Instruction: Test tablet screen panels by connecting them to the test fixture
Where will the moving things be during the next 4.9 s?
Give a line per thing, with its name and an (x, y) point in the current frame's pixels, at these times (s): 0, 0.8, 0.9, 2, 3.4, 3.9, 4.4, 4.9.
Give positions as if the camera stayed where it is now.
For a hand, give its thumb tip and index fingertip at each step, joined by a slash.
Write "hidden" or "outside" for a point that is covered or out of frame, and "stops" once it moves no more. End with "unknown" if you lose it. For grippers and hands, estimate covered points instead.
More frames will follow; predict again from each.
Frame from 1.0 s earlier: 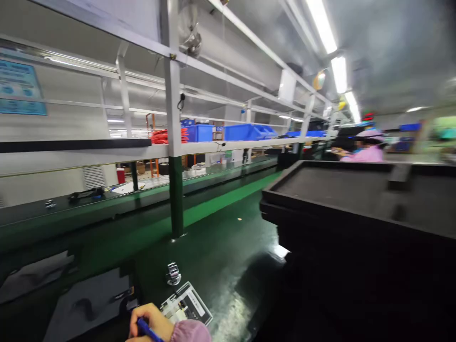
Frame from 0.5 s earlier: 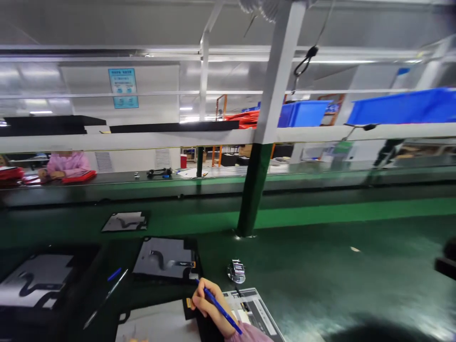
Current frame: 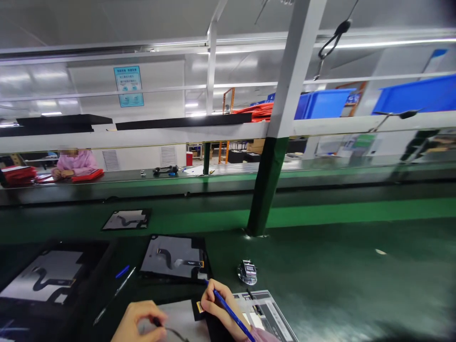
blue pen: (231, 313) (228, 317) (227, 317) (223, 319) (241, 326) (270, 333) (271, 334) (224, 309)
tablet screen panel with ribbon cable: (178, 323) (178, 323) (178, 323) (178, 323) (178, 323) (168, 319) (158, 316) (155, 305)
orange flex cable: (200, 307) (198, 307) (198, 307) (196, 312) (199, 313) (216, 318) stops
left hand: (165, 329)/(167, 319) (198, 308)/(191, 308) (198, 308)/(191, 309) (194, 317)/(184, 310) outside/(179, 299) unknown
right hand: (202, 305)/(210, 304) (196, 305)/(213, 303) (196, 307)/(213, 304) (199, 311)/(215, 311) (211, 303)/(229, 308) (254, 302)/(253, 308) (249, 298)/(247, 293) (204, 280)/(220, 289)

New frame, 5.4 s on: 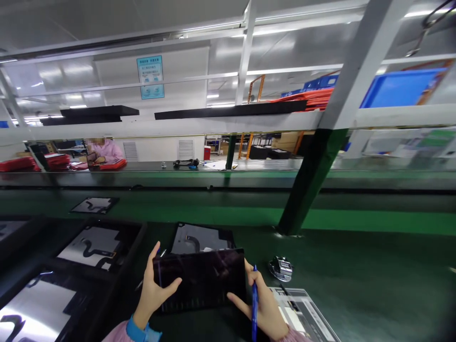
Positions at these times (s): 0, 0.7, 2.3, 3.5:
blue pen: (254, 304) (261, 305) (256, 292) (275, 286)
tablet screen panel with ribbon cable: (202, 280) (201, 280) (192, 261) (202, 277)
left hand: (176, 273)/(158, 243) (166, 259)/(157, 239) (166, 261)/(167, 265) (171, 264)/(168, 263)
right hand: (231, 288)/(250, 288) (234, 283)/(250, 282) (237, 268)/(248, 282) (247, 255)/(251, 257)

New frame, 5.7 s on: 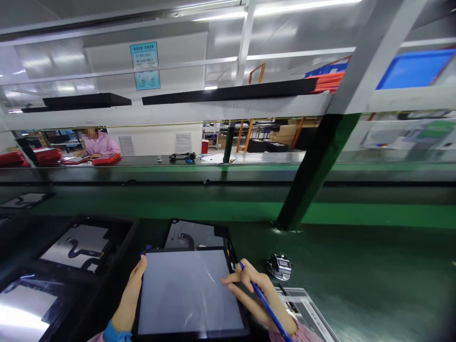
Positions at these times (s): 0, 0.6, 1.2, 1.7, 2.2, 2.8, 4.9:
blue pen: (266, 304) (264, 299) (256, 297) (259, 296) (192, 302) (259, 315) hidden
right hand: (228, 281)/(254, 295) (227, 270)/(249, 281) (233, 262)/(250, 277) (236, 262)/(249, 274) (191, 285)/(184, 293) (235, 301)/(246, 312) unknown

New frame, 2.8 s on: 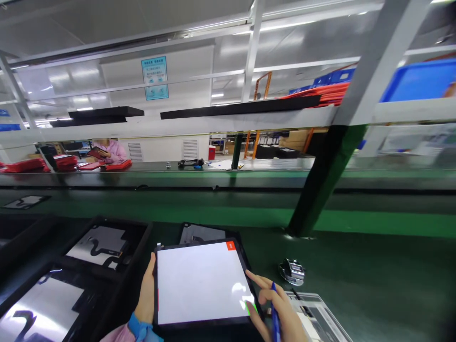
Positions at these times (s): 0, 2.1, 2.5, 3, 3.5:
blue pen: (275, 314) hidden outside outside outside
tablet screen panel with ribbon cable: (202, 283) hidden (225, 339) stops

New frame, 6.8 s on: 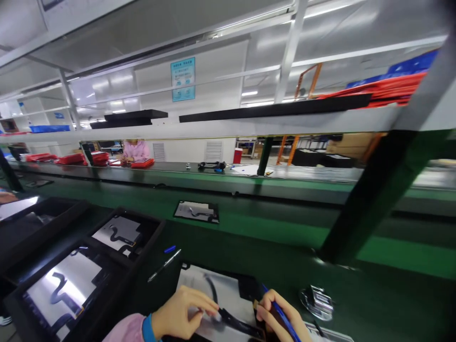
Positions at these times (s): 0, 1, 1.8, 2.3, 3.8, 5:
blue pen: (282, 316) (294, 326) (285, 331) (283, 332) outside (275, 306)
tablet screen panel with ribbon cable: (217, 304) (215, 299) (215, 299) (215, 299) (227, 301) (218, 267)
orange flex cable: (257, 309) (260, 308) (254, 320) (253, 323) (279, 331) hidden
left hand: (203, 317)/(221, 318) (246, 337)/(238, 317) (255, 323)/(245, 318) (256, 324)/(246, 320) (190, 300)/(197, 295) (193, 263)/(182, 240)
right hand: (259, 300)/(268, 313) (261, 304)/(272, 314) (250, 317)/(265, 324) (252, 318)/(262, 325) (320, 324)/(327, 341) (252, 287)/(267, 292)

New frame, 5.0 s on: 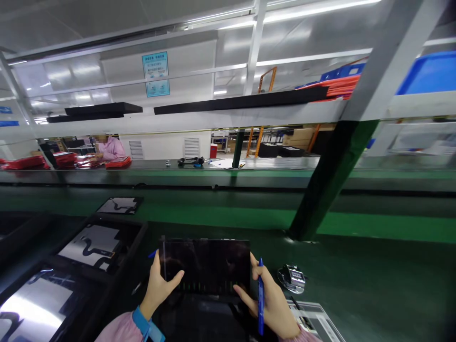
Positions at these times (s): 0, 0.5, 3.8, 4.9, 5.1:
blue pen: (261, 296) (280, 299) (294, 296) (316, 330) (313, 332)
tablet screen panel with ribbon cable: (205, 268) (211, 274) (211, 280) (202, 270) (200, 270)
left hand: (179, 267)/(166, 244) (168, 255)/(168, 244) (159, 261)/(185, 261) (159, 255)/(176, 260) (157, 254)/(173, 257)
right hand: (239, 281)/(253, 283) (251, 278)/(265, 278) (271, 265)/(284, 272) (305, 310)/(297, 301) (305, 312)/(293, 303)

